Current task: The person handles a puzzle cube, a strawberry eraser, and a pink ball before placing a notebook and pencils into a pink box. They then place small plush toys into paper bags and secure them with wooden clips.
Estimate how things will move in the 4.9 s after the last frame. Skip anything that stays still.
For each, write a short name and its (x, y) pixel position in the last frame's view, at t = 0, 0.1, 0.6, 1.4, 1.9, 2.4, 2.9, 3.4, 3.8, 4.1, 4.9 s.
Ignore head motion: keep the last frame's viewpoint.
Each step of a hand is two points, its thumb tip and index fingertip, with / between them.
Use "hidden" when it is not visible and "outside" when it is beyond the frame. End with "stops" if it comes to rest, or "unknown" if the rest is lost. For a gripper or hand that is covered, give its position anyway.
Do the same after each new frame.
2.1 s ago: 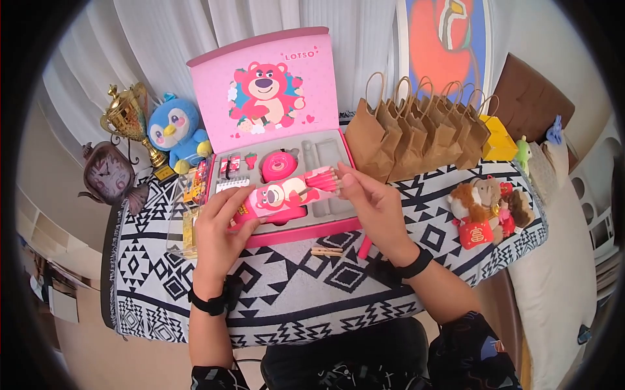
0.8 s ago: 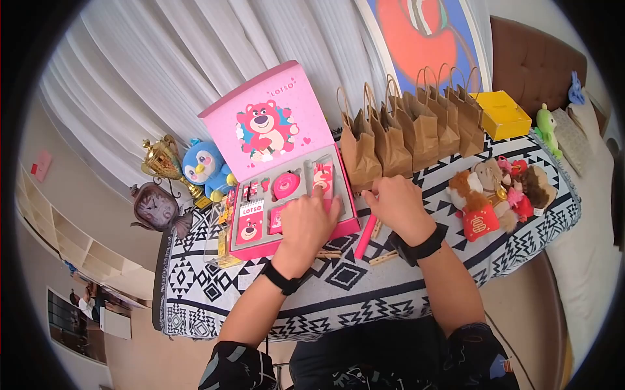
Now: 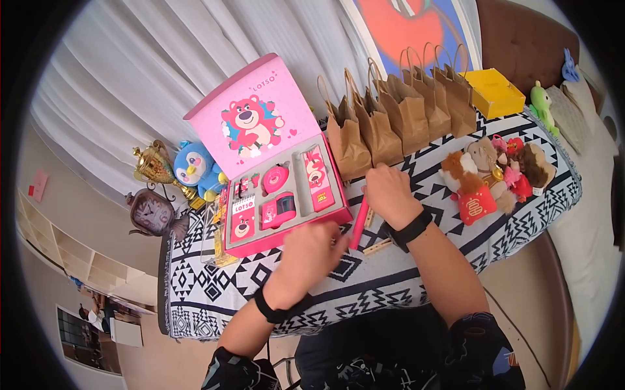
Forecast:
pink pen-shaped eraser: (359, 223) (358, 224) (336, 212) (298, 179) (299, 177) (300, 186) (300, 186) (300, 186) hidden hidden hidden
pink Lotso gift box: (275, 174) (275, 174) (275, 174) (275, 174) (275, 174) (275, 174) (272, 167) (271, 181) (282, 198) (278, 199) (274, 211)
left hand: (346, 237)/(336, 225) (360, 248)/(345, 240) (325, 253)/(315, 250) (306, 200)/(292, 193) (311, 202)/(301, 184) (269, 148)/(260, 131) (221, 100)/(218, 82) (230, 181)/(231, 161) (282, 245)/(272, 206) (287, 238)/(283, 216) (257, 180)/(256, 164)
right hand: (373, 185)/(374, 187) (370, 186)/(372, 186) (370, 133)/(378, 143) (339, 168)/(348, 173) (335, 184)/(339, 182) (331, 188)/(338, 188) (342, 173)/(351, 178) (350, 170)/(360, 176) (353, 170)/(363, 174) (368, 173)/(381, 173) (342, 170)/(346, 166)

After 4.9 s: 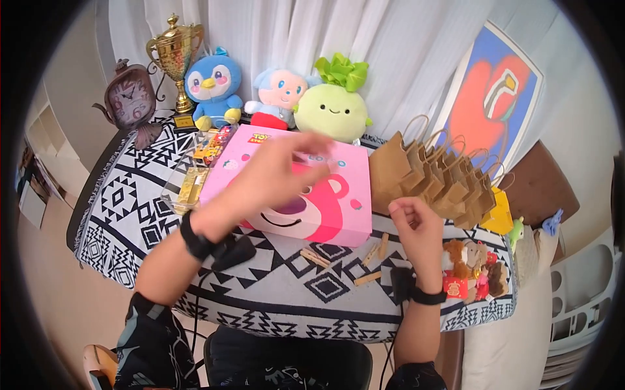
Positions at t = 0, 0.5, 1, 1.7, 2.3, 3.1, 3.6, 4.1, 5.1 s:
green radish plush: (333, 105) (335, 106) (327, 83) (296, 137) stops
brown and white horse plush in red: (455, 267) (455, 267) (455, 267) (455, 267) (455, 267) (444, 263) (433, 264) (433, 260) (514, 283)
brown paper bag: (393, 174) (393, 174) (393, 174) (393, 174) (393, 174) (393, 174) (396, 178) (406, 198) (379, 306)
left hand: (330, 167)/(329, 147) (310, 91)/(305, 106) (271, 85)/(272, 84) (264, 180)/(234, 128) (325, 279)/(330, 255) (402, 285)/(403, 258) (406, 183)/(406, 166) (411, 182)/(417, 175) (380, 279)/(380, 283)
right hand: (393, 208)/(395, 206) (367, 94)/(363, 103) (373, 84)/(369, 95) (387, 176)/(396, 166) (500, 242)/(500, 242) (438, 280)/(457, 248) (424, 274)/(452, 241) (428, 277)/(450, 249) (522, 307)/(514, 249)

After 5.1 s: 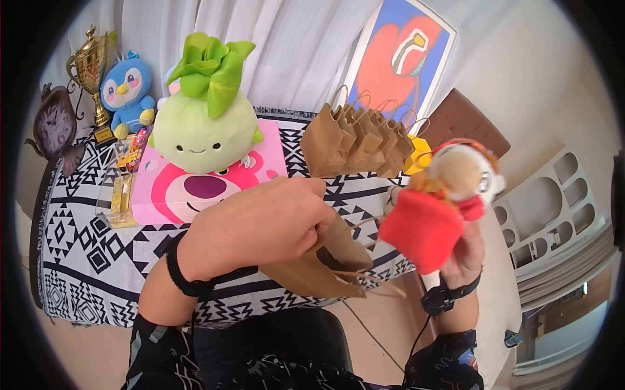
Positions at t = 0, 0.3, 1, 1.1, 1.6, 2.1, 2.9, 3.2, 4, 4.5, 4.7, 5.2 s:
brown and white horse plush in red: (444, 205) (393, 224) (344, 267) (339, 264) (327, 264) (315, 264) hidden hidden hidden hidden hidden hidden
brown paper bag: (317, 258) (311, 266) (294, 273) (295, 276) (298, 280) (298, 268) (296, 267) (297, 269) (283, 264) (282, 262) (275, 259) (276, 262)
wooden clip: (312, 207) (312, 207) (312, 207) (312, 207) (312, 207) (312, 207) (312, 207) (312, 207) (325, 210) (339, 224) (349, 220) (296, 242)
left hand: (308, 228)/(309, 232) (306, 235)/(306, 237) (293, 238)/(295, 237) (297, 241)/(299, 239) (294, 244)/(295, 244) (279, 228)/(283, 231) (268, 267)/(273, 237) (282, 278)/(296, 262) (271, 259)/(275, 241) (272, 252)/(269, 239) (268, 246)/(264, 234) (271, 252)/(268, 239)
right hand: (460, 223)/(437, 176) (378, 251)/(426, 179) (354, 294)/(359, 229) (348, 290)/(349, 227) (320, 278)/(319, 258) (334, 250)/(326, 236) (325, 282)/(334, 274) (346, 268)/(343, 262) (330, 208)/(334, 199) (339, 229)/(340, 219) (345, 216)/(345, 208) (305, 246)/(309, 236)

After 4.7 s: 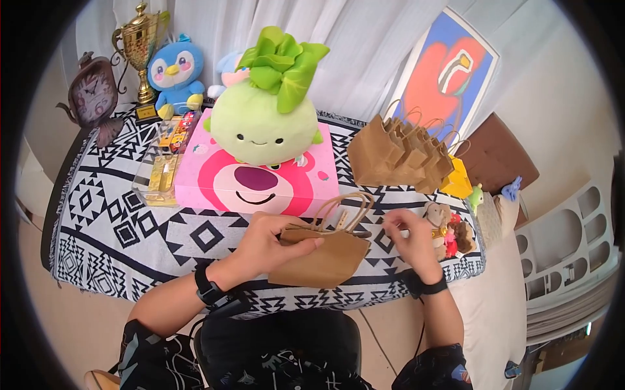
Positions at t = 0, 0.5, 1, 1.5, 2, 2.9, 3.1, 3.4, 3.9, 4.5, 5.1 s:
beige plush with gold bell: (436, 222) (436, 222) (436, 222) (436, 222) (436, 222) (436, 222) (436, 222) (436, 222) (436, 222) (470, 209) (371, 265)
brown paper bag: (320, 257) (323, 260) (327, 262) (389, 203) (353, 152) stops
brown paper bag: (372, 152) (372, 152) (372, 152) (372, 152) (387, 158) (424, 172) (386, 232) (360, 259) (360, 257) (362, 268) (357, 265)
wooden clip: (391, 229) (353, 243) (339, 241) (423, 174) (365, 126) (376, 130) stops
left hand: (317, 244)/(314, 233) (321, 250)/(320, 238) (321, 252)/(320, 239) (308, 221)/(311, 210) (315, 247)/(315, 247) (321, 269)/(330, 250) (333, 276)/(342, 207) (338, 289)/(381, 254) (331, 284)/(353, 258) (324, 281)/(323, 267) (316, 277)/(310, 276)
right hand: (387, 225)/(388, 218) (359, 248)/(366, 240) (358, 254)/(371, 226) (426, 199)/(429, 200) (367, 136)/(371, 141) (454, 178)/(458, 177) (419, 242)/(423, 235) (387, 278)/(394, 269) (451, 219)/(453, 213) (468, 211)/(479, 197) (381, 283)/(378, 243)

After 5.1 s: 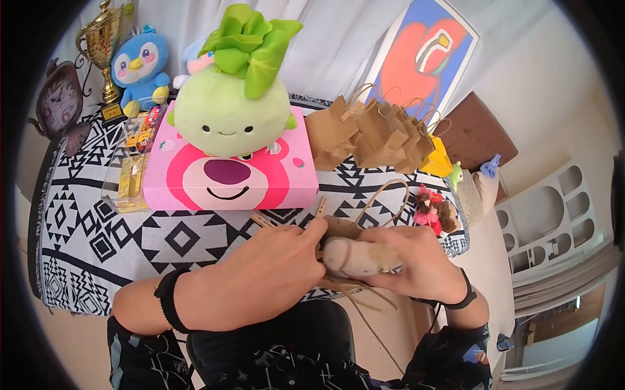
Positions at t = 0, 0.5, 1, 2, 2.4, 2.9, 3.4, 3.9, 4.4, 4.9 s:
brown paper bag: (342, 255) (343, 252) (358, 259) (341, 258) (338, 254) (337, 249) (331, 251) (331, 252) (334, 253) (340, 255)
wooden clip: hidden hidden hidden (350, 225) (394, 207) (423, 229) (378, 224) (380, 236) (416, 234) (356, 238)
left hand: (301, 276)/(294, 275) (302, 286)/(304, 277) (319, 278)/(339, 226) (318, 250)/(323, 240) (318, 244)/(311, 238) (325, 236)/(306, 236) (317, 243)/(311, 235) (316, 241)/(313, 235) (316, 244)/(314, 236) (322, 252)/(324, 242)
right hand: (370, 276)/(364, 235) (334, 269)/(332, 253) (413, 228)/(414, 220) (349, 233)/(347, 221) (385, 217)/(384, 203) (419, 236)/(429, 222) (375, 232)/(379, 220) (373, 243)/(379, 230) (414, 243)/(425, 224) (361, 250)/(370, 231)

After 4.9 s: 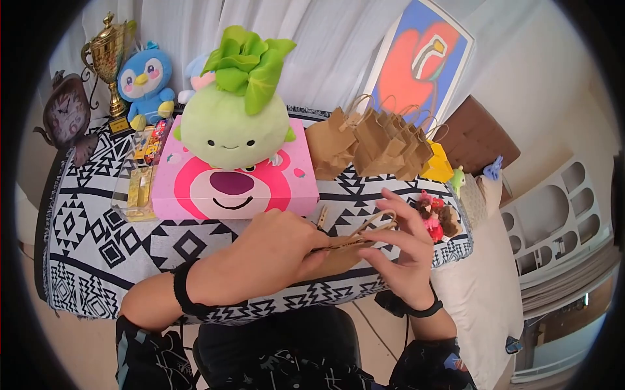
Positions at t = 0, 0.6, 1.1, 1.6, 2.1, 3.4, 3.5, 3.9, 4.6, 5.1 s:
pink and brown plush: (428, 214) (428, 214) (428, 214) (428, 214) (428, 214) (428, 214) (428, 214) (424, 207) (381, 248) (342, 260)
brown paper bag: (337, 258) (397, 194) (359, 152) stops
brown paper bag: (374, 143) (374, 143) (374, 143) (398, 140) (393, 212) (367, 268) (366, 266) (364, 264) (337, 262) (360, 261)
wooden clip: (350, 241) (420, 172) (366, 125) (371, 127) stops
left hand: (321, 256)/(322, 247) (327, 241)/(336, 202) (329, 257)/(330, 232) (329, 263)/(328, 239) (331, 251)/(353, 161) (331, 272)/(333, 262) (328, 273)/(328, 257) (331, 286)/(326, 263) (331, 284)/(316, 262) (322, 306)/(307, 280)
right hand: (358, 254)/(366, 236) (424, 195)/(428, 195) (377, 139)/(379, 137) (387, 142)/(395, 143) (427, 238)/(430, 231) (391, 291)/(390, 285) (393, 292)/(390, 282) (415, 210)/(426, 208) (385, 263)/(398, 233) (391, 256)/(388, 242)

